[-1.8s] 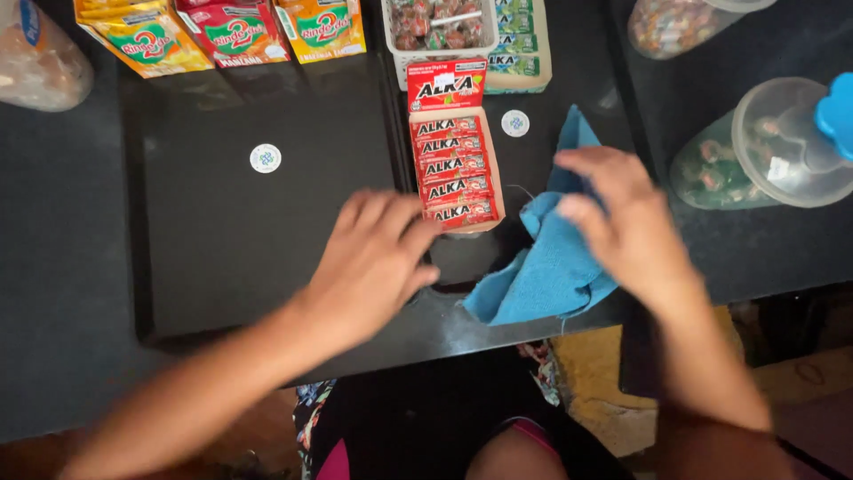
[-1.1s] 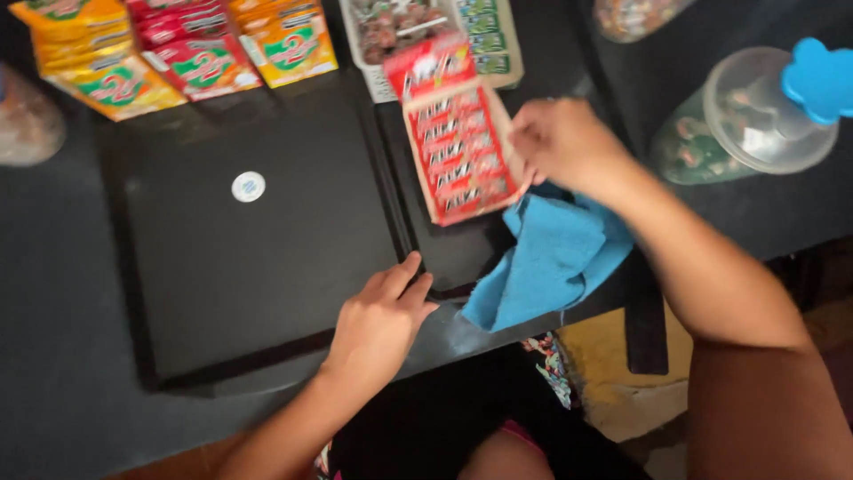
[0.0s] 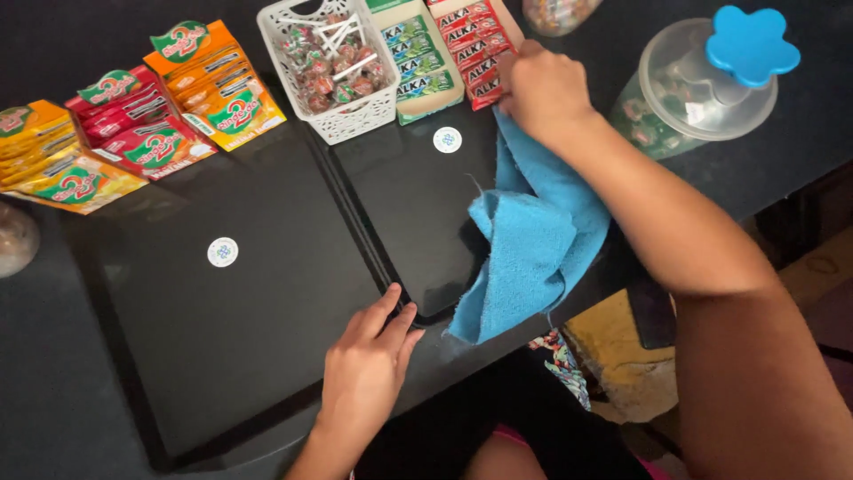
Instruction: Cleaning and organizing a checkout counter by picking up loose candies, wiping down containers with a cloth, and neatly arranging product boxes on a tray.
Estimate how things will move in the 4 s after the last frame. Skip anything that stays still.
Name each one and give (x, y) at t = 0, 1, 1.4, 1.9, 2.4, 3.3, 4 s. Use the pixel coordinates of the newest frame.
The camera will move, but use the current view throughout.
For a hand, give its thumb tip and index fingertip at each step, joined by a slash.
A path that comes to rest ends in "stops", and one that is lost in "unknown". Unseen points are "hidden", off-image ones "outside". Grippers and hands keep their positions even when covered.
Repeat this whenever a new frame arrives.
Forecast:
green Alka display box: (416, 56) (418, 47) (369, 167) (321, 235) (311, 232) (286, 288) (255, 269)
blue cleaning cloth: (533, 240) (533, 240) (533, 240) (533, 240) (533, 240) (533, 240) (443, 275)
left hand: (416, 330)/(409, 308) (419, 333)/(409, 312) (380, 337)/(334, 261) (314, 292)/(280, 222) (190, 263)/(231, 215) (231, 308)/(296, 317) (157, 277)/(281, 240)
right hand: (507, 106)/(515, 77) (468, 92)/(471, 94) (463, 225)/(449, 231) (423, 232)/(376, 227) (316, 247)/(309, 185) (354, 288)/(318, 269) (454, 281)/(445, 254)

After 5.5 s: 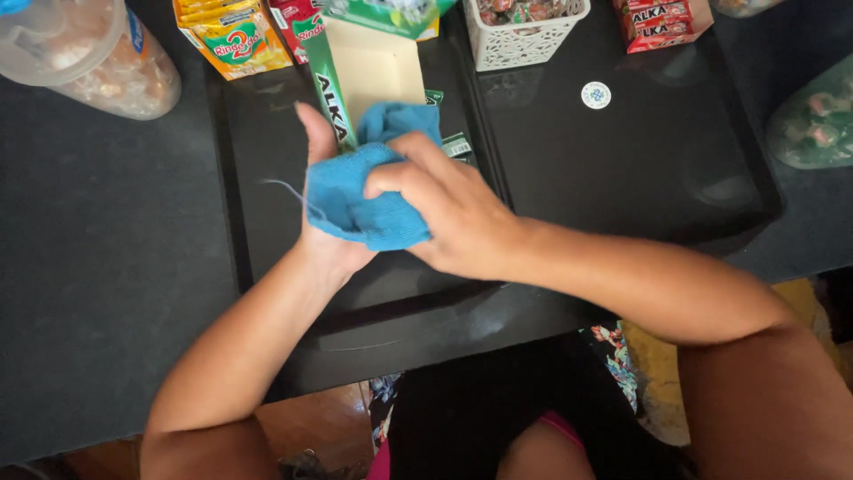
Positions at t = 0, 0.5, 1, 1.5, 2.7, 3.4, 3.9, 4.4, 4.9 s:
green Alka display box: (373, 73) (351, 94) (340, 69) (382, 117) (529, 130) (560, 125) stops
blue cleaning cloth: (367, 187) (537, 105) (385, 136) (500, 172) (669, 149) (691, 136) (702, 169) (718, 169) (691, 186)
green Alka candy pack: hidden (462, 215) (462, 215) (462, 215) (462, 215) (472, 212) (515, 193) (676, 205) (699, 207)
left hand: (301, 109)/(392, 120) (328, 104)/(314, 65) (299, 180)/(410, 96) (370, 177)/(383, 99) (456, 257)/(482, 227) (423, 238)/(469, 185) (488, 202)/(517, 167) (688, 175)/(688, 148) (702, 169)/(713, 164)
right hand: (381, 221)/(375, 189) (486, 140)/(548, 94) (380, 207)/(354, 140) (476, 254)/(469, 203) (559, 211)/(541, 208) (657, 178)/(667, 150) (718, 158)/(731, 162) (709, 196)/(714, 181) (672, 202)/(674, 198)

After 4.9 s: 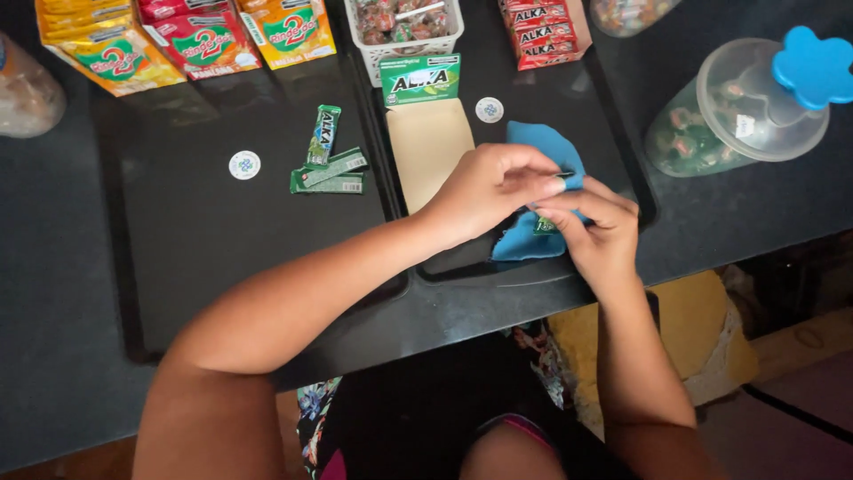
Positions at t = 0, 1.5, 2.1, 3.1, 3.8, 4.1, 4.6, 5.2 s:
blue cleaning cloth: (542, 193) (546, 193) (542, 185) (573, 196) (512, 199) (535, 219) (541, 218) (538, 194)
green Alka candy pack: (548, 213) (539, 191) (423, 123) stops
green Alka candy pack: (323, 135) (323, 135) (323, 135) (344, 87) (520, 218) (523, 170) (536, 186) (457, 143)
left hand: (555, 177)/(565, 172) (509, 176)/(533, 169) (435, 159)/(439, 152) (340, 113)/(325, 115) (522, 193)/(518, 204) (506, 152)/(513, 161) (513, 185)/(518, 168) (438, 134)/(437, 132)
right hand: (537, 209)/(538, 205) (562, 199)/(562, 204) (545, 200)/(543, 196) (626, 180)/(645, 196) (515, 226)/(521, 223) (544, 217)/(546, 213) (563, 201)/(574, 197) (566, 188)/(574, 184)

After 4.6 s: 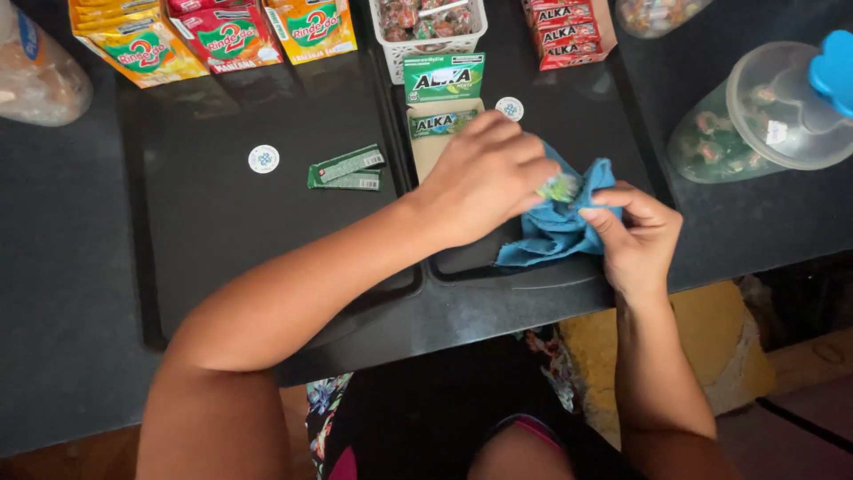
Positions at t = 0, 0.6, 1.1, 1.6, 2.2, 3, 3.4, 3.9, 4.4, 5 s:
blue cleaning cloth: (560, 220) (558, 196) (547, 183) (614, 180) (589, 171) (567, 171) (541, 166) (546, 178) (544, 187) (566, 180)
green Alka candy pack: (557, 187) (476, 141) (471, 136) (463, 144) (453, 144) stops
green Alka candy pack: (350, 164) (350, 164) (350, 164) (350, 164) (375, 151) (423, 151) (442, 158) (471, 169) (508, 184) (461, 158)
left hand: (532, 185)/(539, 168) (457, 132)/(455, 131) (447, 138)/(450, 143) (423, 144)/(440, 144) (360, 169)/(359, 152) (425, 178)/(432, 132) (502, 200)/(519, 193) (508, 200)/(512, 203) (466, 181)/(473, 171) (465, 209)/(467, 180)
right hand: (582, 203)/(594, 199) (586, 190)/(594, 186) (514, 230)/(503, 195) (600, 176)/(595, 160) (562, 196)/(552, 185) (574, 187)/(577, 176) (503, 224)/(515, 220) (516, 226)/(517, 234) (548, 199)/(557, 198) (562, 189)/(566, 180)

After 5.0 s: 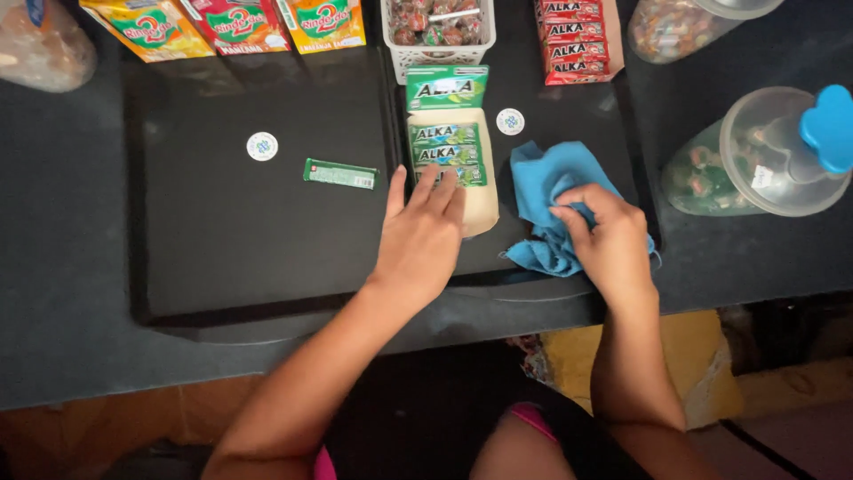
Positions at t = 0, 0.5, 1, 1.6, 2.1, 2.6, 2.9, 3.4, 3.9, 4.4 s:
blue cleaning cloth: (557, 200) (560, 182) (546, 195) (567, 204) (537, 186) (533, 193) (534, 225) (534, 226) (564, 203) (566, 202)
green Alka candy pack: (340, 175) (340, 175) (355, 174) (372, 172) (453, 199) (545, 229) (518, 217) (512, 216) (464, 202) (465, 200)
left hand: (456, 218)/(460, 189) (464, 230)/(463, 185) (369, 173)/(378, 165) (376, 154)/(375, 148) (550, 219)/(545, 214) (547, 219)/(547, 221) (517, 194)/(516, 196) (476, 179)/(470, 199) (455, 184)/(438, 187) (446, 231)/(445, 195)
right hand: (552, 209)/(558, 200) (503, 248)/(498, 210) (537, 222)/(557, 187) (613, 205)/(622, 199) (511, 246)/(515, 256) (520, 260)/(513, 258) (523, 259)/(514, 257) (547, 248)/(527, 248) (535, 225)/(529, 214) (535, 234)/(533, 215)

